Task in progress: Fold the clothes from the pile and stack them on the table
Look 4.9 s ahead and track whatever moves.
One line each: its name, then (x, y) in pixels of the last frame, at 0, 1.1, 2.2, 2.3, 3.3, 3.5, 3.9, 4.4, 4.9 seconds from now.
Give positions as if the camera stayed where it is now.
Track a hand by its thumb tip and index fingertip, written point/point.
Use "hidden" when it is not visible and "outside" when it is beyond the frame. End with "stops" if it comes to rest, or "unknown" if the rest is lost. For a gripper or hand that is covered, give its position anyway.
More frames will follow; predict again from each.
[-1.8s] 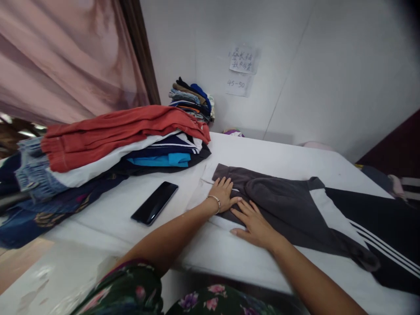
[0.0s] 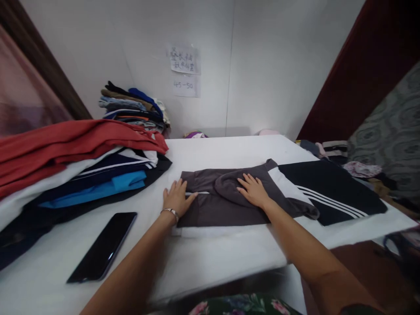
left hand: (195, 192)/(186, 182) (177, 180)/(175, 189) unknown
right hand: (238, 189)/(237, 179) (238, 193)/(235, 182) (224, 216)/(217, 197) (224, 216)/(218, 197) (259, 164)/(256, 158) (259, 163)/(257, 160) (266, 164)/(265, 160) (307, 218)/(299, 197) (302, 218)/(290, 205)

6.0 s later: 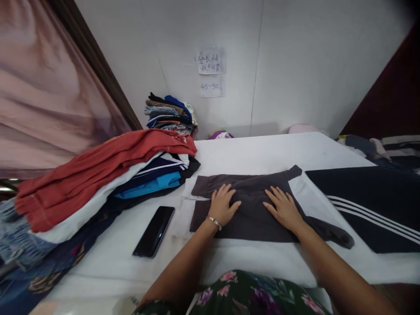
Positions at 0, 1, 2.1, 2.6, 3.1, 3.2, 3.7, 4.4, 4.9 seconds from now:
white and dark grey sweatshirt: (253, 208) hidden (256, 204) (279, 196) (292, 208) (295, 205) (287, 202) (286, 207) (286, 207)
right hand: (265, 203)/(265, 191) (266, 204)/(265, 192) (250, 206)/(246, 195) unknown

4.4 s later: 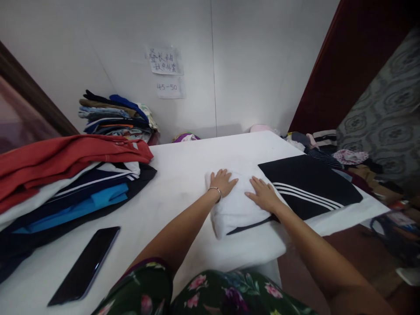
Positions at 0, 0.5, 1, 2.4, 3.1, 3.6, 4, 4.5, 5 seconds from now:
white and dark grey sweatshirt: (241, 201) (241, 201) (241, 201) (241, 201) (241, 201) (241, 201) (241, 201) (236, 202) (226, 200)
left hand: (238, 180)/(232, 175) (224, 184)/(223, 177) (228, 236)/(226, 228) (239, 200)/(233, 184) (239, 199)/(233, 184) (238, 186)/(233, 179) (230, 180)/(227, 174) (219, 188)/(211, 186) (214, 186)/(199, 175)
right hand: (246, 193)/(247, 180) (251, 193)/(252, 181) (251, 193)/(253, 181) (232, 179)/(233, 167) (235, 175)/(236, 169) (235, 181)/(235, 176) (235, 180)/(235, 176) (237, 180)/(236, 176) (227, 177)/(228, 175)

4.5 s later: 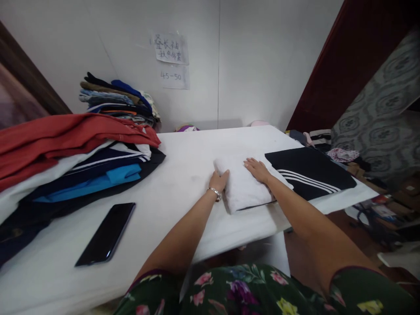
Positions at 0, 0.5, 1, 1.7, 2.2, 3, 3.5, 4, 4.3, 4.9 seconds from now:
white and dark grey sweatshirt: (244, 184) (235, 182) (221, 186) (225, 182) (225, 182) (225, 182) (225, 182) (226, 186) (224, 188) (230, 187)
left hand: (228, 171)/(219, 171) (225, 168)/(209, 159) (204, 174)/(195, 170) (193, 207)/(206, 188) (183, 210)/(205, 189) (197, 212)/(205, 190) (202, 156)/(203, 155) (207, 151)/(202, 159) (208, 155)/(202, 161) (229, 172)/(223, 166)
right hand: (245, 165)/(243, 163) (236, 161)/(235, 161) (225, 175)/(225, 167) (245, 207)/(237, 192) (248, 209)/(238, 199) (238, 161)/(241, 157) stops

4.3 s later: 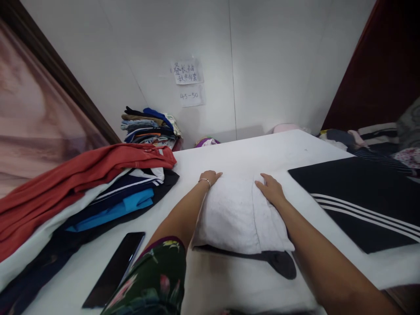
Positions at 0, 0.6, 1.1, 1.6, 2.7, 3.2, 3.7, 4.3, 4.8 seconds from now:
white and dark grey sweatshirt: (240, 217) (246, 217) (246, 217) (243, 212) (238, 212) (272, 169) (296, 140) (298, 145) (301, 149)
left hand: (222, 173)/(216, 179) (243, 198)/(237, 187) (244, 198)/(238, 185) (216, 196)/(207, 190) (204, 193)/(207, 195) (209, 201)/(207, 199) (211, 200)/(208, 200) stops
right hand: (257, 181)/(260, 174) (258, 181)/(260, 175) (263, 187)/(269, 177) (278, 216)/(283, 205) (262, 208)/(256, 197) unknown

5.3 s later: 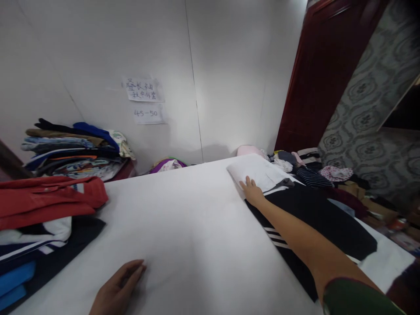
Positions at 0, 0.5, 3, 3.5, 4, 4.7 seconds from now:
red top with yellow lettering: (46, 197) (46, 197) hidden (195, 249) (186, 262) (170, 283)
right hand: (248, 190)/(240, 181) (247, 204)/(242, 195) outside unknown

